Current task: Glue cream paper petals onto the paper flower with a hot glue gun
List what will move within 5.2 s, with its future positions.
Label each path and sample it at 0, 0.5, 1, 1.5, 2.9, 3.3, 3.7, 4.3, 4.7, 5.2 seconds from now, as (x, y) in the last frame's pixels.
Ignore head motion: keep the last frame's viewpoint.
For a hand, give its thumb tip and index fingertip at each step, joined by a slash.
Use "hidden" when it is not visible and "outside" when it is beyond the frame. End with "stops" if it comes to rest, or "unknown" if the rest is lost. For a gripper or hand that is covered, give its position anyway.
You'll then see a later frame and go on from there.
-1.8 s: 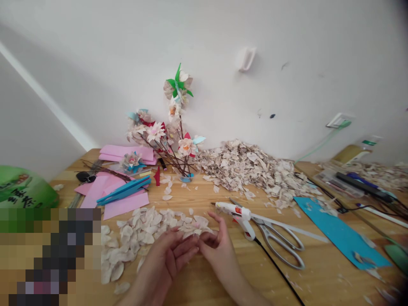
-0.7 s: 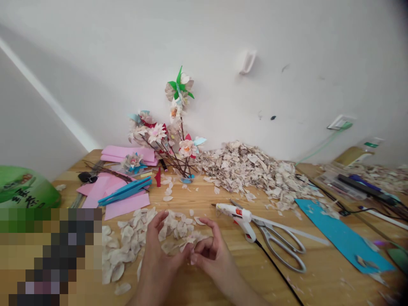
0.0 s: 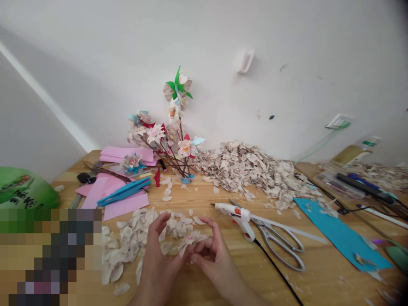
cream paper flower with pink center: (191, 243) (190, 242) (200, 232) (199, 232) (199, 228) (201, 228) (210, 223) (198, 251) (189, 262) (186, 257)
left hand: (186, 239)/(166, 217) (188, 246)/(175, 225) (165, 229)/(155, 221) (192, 247)/(176, 228) (187, 265)/(181, 231) (174, 261)/(184, 233) (178, 240)/(177, 223) (159, 232)/(153, 220) (157, 234)/(152, 225) (154, 234)/(150, 221)
right hand: (189, 255)/(201, 221) (188, 254)/(200, 222) (199, 238)/(211, 216) (201, 240)/(214, 217) (204, 238)/(208, 218) (207, 239)/(207, 219) (215, 229)/(224, 211) (195, 252)/(202, 219) (190, 265)/(188, 234) (188, 258)/(192, 225)

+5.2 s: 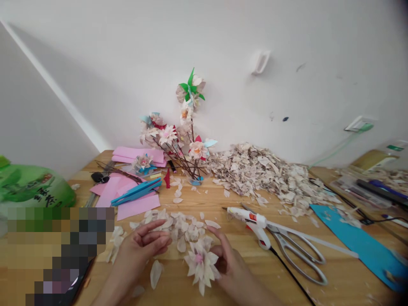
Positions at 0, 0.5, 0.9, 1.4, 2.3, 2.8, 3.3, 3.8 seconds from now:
cream paper flower with pink center: (201, 263) (200, 269) (201, 270) (201, 272) (198, 273) (221, 267) (209, 277) (209, 277)
left hand: (170, 237)/(163, 223) (167, 232)/(160, 225) (163, 227)/(155, 223) (166, 230)/(161, 220) (171, 234)/(171, 228) (170, 228)/(177, 232) (178, 244)/(175, 232) (173, 240)/(170, 231)
right hand: (202, 264)/(204, 228) (210, 274)/(201, 235) (212, 276)/(200, 237) (213, 277)/(198, 239) (215, 279)/(196, 244) (241, 265)/(217, 245) (222, 226)/(212, 229) (202, 229)/(201, 232)

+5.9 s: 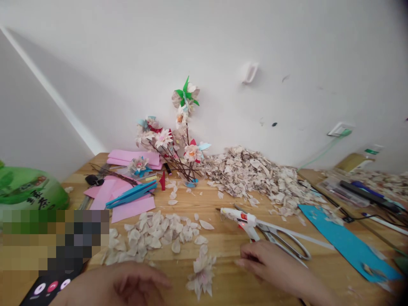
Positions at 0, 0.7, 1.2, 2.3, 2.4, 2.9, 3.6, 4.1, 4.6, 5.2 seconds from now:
single cream paper petal: hidden hidden hidden hidden hidden hidden hidden hidden (162, 231) (128, 211)
right hand: (240, 260)/(250, 275) (211, 242)/(209, 242) (191, 231)/(186, 216) (186, 225)/(183, 216) (186, 225)/(183, 217) (190, 222)/(185, 215) (181, 225)/(173, 215) (179, 220)/(173, 202) (169, 229)/(168, 206) (172, 244)/(158, 232)

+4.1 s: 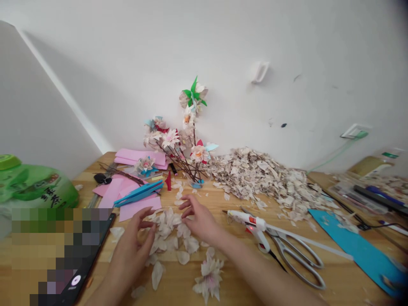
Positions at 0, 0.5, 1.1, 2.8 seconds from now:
single cream paper petal: hidden (170, 231) (136, 210) (181, 245)
left hand: (158, 224)/(154, 210) (166, 227)/(170, 228) (137, 210)/(128, 205) (183, 244)/(175, 225)
right hand: (185, 221)/(180, 202) (177, 230)/(176, 207) (180, 245)/(166, 233) (182, 243)/(186, 230)

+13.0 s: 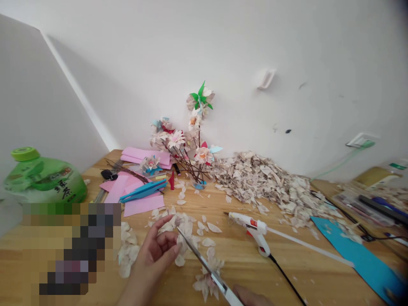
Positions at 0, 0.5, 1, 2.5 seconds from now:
single cream paper petal: (179, 241) (174, 236) (179, 238) (186, 250)
left hand: (180, 239)/(171, 217) (176, 232)/(166, 217) (179, 235)/(169, 219) (187, 245)/(182, 226)

